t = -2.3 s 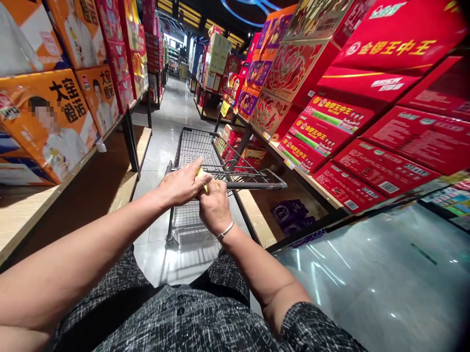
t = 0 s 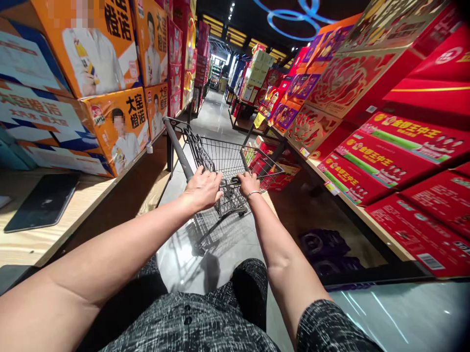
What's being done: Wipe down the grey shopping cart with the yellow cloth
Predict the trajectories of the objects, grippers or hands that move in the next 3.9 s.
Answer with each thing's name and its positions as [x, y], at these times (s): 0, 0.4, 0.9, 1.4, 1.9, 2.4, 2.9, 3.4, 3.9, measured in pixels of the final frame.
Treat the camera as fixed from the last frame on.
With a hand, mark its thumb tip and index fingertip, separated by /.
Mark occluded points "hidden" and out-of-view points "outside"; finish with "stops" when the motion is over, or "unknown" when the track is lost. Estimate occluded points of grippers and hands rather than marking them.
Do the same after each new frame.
grey wire shopping cart: [224, 178] [224, 180] [227, 183] [224, 187] [216, 192] stops
yellow cloth with dark grip: [236, 180] [224, 175] [207, 167] [205, 165] [193, 146] [201, 182] [207, 176] [222, 146] [224, 178]
left hand: [224, 192]/[222, 178] [200, 174]/[199, 164] [195, 165]/[191, 144] [193, 156]/[192, 161] [186, 159]/[189, 151] [186, 155]/[188, 146] stops
right hand: [242, 180]/[236, 178] [229, 175]/[224, 174] [212, 173]/[209, 166] [209, 171]/[206, 165] [202, 154]/[195, 146] [208, 182]/[202, 180] [213, 177]/[207, 174] [225, 149]/[223, 143] [231, 177]/[226, 174]

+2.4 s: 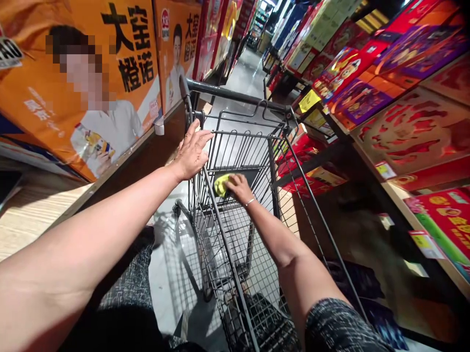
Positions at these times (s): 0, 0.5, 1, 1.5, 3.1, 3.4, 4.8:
grey wire shopping cart: [246, 225] [248, 225] [249, 224] [248, 223] [255, 228] stops
yellow cloth with dark grip: [222, 185] [231, 178] [263, 140] [253, 184] [224, 192] [209, 232] [231, 230]
left hand: [211, 152]/[216, 137] [213, 153]/[217, 138] [211, 155]/[218, 139] [212, 154]/[219, 135] [239, 157]/[238, 141] [240, 163]/[238, 142] [241, 175]/[233, 173]
right hand: [232, 188]/[224, 183] [240, 182]/[232, 175] [268, 144]/[266, 135] [264, 185]/[258, 179] [223, 203]/[223, 179] [215, 241]/[206, 230] [233, 249]/[229, 227]

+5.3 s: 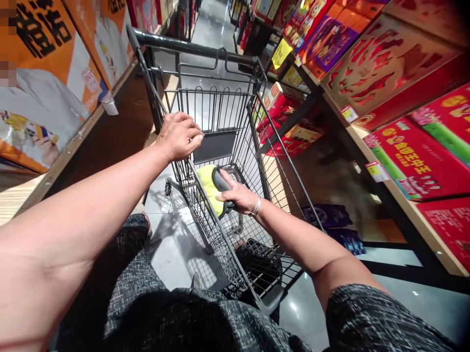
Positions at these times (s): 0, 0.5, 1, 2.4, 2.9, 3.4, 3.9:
yellow cloth with dark grip: [214, 186] [239, 184] [253, 183] [222, 213] [213, 195] [227, 221] [255, 182]
left hand: [203, 136]/[204, 138] [204, 137]/[206, 137] [203, 138]/[210, 136] [203, 123]/[201, 129] [206, 182]/[208, 165] [205, 174]/[209, 164] [206, 171]/[209, 161]

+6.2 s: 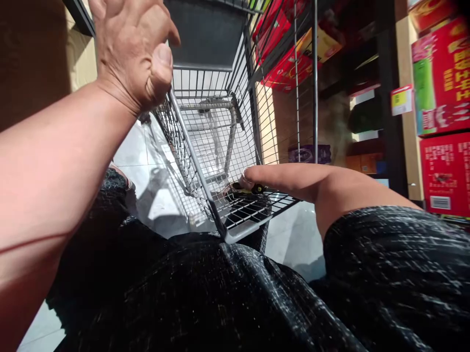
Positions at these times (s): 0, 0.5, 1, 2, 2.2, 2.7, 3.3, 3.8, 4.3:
grey wire shopping cart: [224, 122] [231, 122] [235, 97] [219, 117] [219, 113] [249, 112] [312, 151] [349, 189] [404, 222]
yellow cloth with dark grip: hidden [223, 206] [272, 188] [266, 189] [278, 162] [323, 125] [305, 91] [321, 114] hidden
left hand: [163, 54]/[183, 43] [175, 54]/[171, 46] [175, 54]/[164, 48] [203, 94]/[190, 87] [225, 105]/[210, 84] [300, 164]/[283, 130] unknown

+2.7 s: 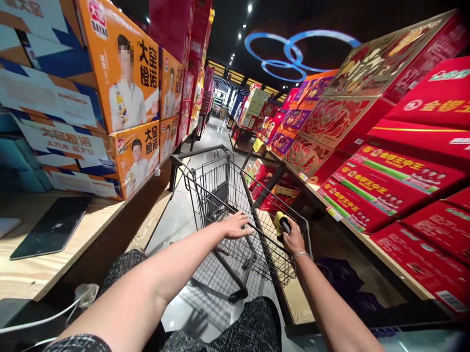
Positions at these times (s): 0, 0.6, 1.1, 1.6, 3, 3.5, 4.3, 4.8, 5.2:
grey wire shopping cart: [236, 215] [254, 222] [260, 229] [269, 232] [270, 233] [270, 227] [264, 227] [262, 225] [265, 223]
yellow cloth with dark grip: [281, 224] [259, 208] [271, 216] [191, 216] [238, 228] [220, 211] [225, 216] [234, 253] [237, 238]
left hand: [256, 232]/[252, 222] [200, 194]/[203, 179] [205, 212]/[206, 201] [172, 195]/[201, 188] [196, 213]/[206, 199] [208, 221]/[222, 205] [213, 218]/[225, 210] [213, 215]/[221, 208] [216, 218]/[227, 210]
right hand: [285, 232]/[285, 217] [260, 215]/[264, 203] [272, 224]/[278, 213] [200, 224]/[188, 218] [247, 235]/[239, 225] [227, 224]/[223, 204] [231, 228]/[227, 212] [234, 261]/[228, 256] [242, 245]/[235, 235]

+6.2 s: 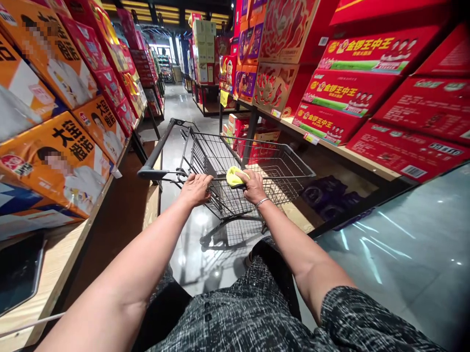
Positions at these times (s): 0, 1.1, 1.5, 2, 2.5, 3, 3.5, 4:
grey wire shopping cart: [231, 176] [190, 182] [193, 179] stops
yellow cloth with dark grip: [235, 177] [245, 181] [202, 192] [219, 218] [227, 198] [222, 205] [250, 184] [263, 185]
left hand: [211, 192]/[211, 179] [179, 199]/[178, 183] [187, 199]/[189, 185] [189, 199]/[189, 185] [196, 200]/[201, 182] [198, 202]/[200, 183] stops
right hand: [246, 187]/[235, 173] [254, 193]/[247, 180] [207, 199]/[196, 196] [223, 218]/[218, 218] [232, 203]/[223, 200] [230, 209]/[220, 204] [259, 191]/[250, 181] [269, 189]/[262, 182]

